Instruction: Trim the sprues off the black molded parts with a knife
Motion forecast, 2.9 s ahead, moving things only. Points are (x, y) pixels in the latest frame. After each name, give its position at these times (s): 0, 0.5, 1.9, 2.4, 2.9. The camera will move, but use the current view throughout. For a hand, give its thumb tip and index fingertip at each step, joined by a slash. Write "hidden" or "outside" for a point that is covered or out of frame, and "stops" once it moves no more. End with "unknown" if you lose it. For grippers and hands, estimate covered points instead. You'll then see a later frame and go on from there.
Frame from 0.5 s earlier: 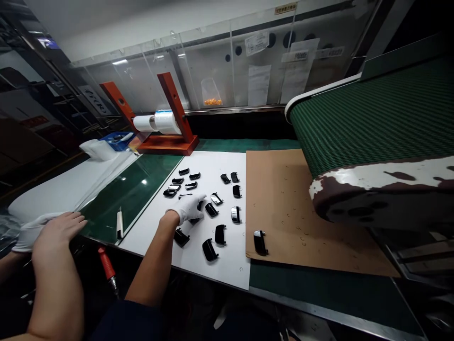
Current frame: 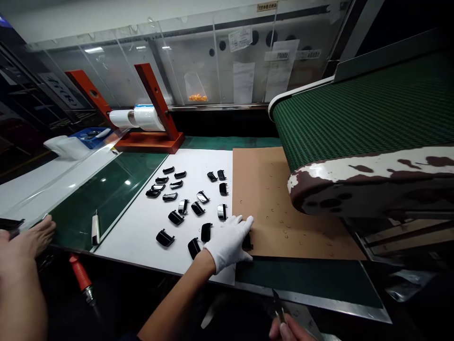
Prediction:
glossy black molded part: (248, 242) (270, 282) (297, 316) (294, 310) (289, 306)
small trimming knife: hidden (312, 314) (316, 315) (313, 326) (311, 327)
left hand: (250, 264)/(254, 221) (290, 325)/(270, 238) outside/(295, 258) outside/(289, 259) outside/(285, 256)

